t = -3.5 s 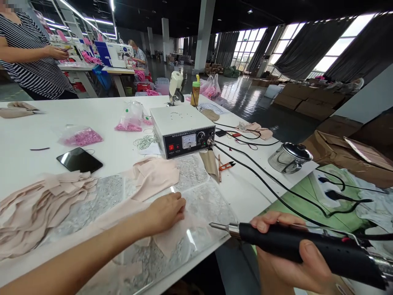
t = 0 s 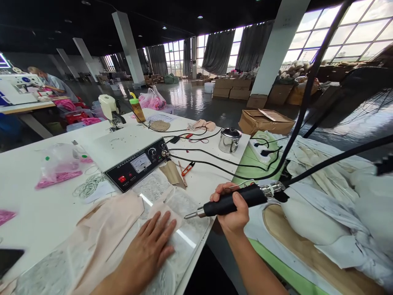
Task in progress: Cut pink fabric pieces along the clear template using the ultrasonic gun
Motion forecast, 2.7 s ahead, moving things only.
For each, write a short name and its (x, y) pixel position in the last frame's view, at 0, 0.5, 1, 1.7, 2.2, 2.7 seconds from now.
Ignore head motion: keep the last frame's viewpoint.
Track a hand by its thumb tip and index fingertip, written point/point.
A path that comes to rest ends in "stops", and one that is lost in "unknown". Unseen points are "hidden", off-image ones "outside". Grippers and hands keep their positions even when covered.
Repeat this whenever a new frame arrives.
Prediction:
black ultrasonic cutting gun: (235, 202) (204, 185) (194, 182) (257, 228) (253, 228) (254, 228)
left hand: (170, 242)/(177, 220) (164, 246)/(176, 230) (161, 243)/(180, 239) (170, 239)/(184, 240) (170, 243)/(184, 243) (169, 240)/(188, 237)
right hand: (234, 193)/(225, 189) (202, 177)/(199, 176) (191, 175)/(189, 174) (257, 225)/(241, 213) (255, 225)/(240, 215) (254, 226)/(239, 216)

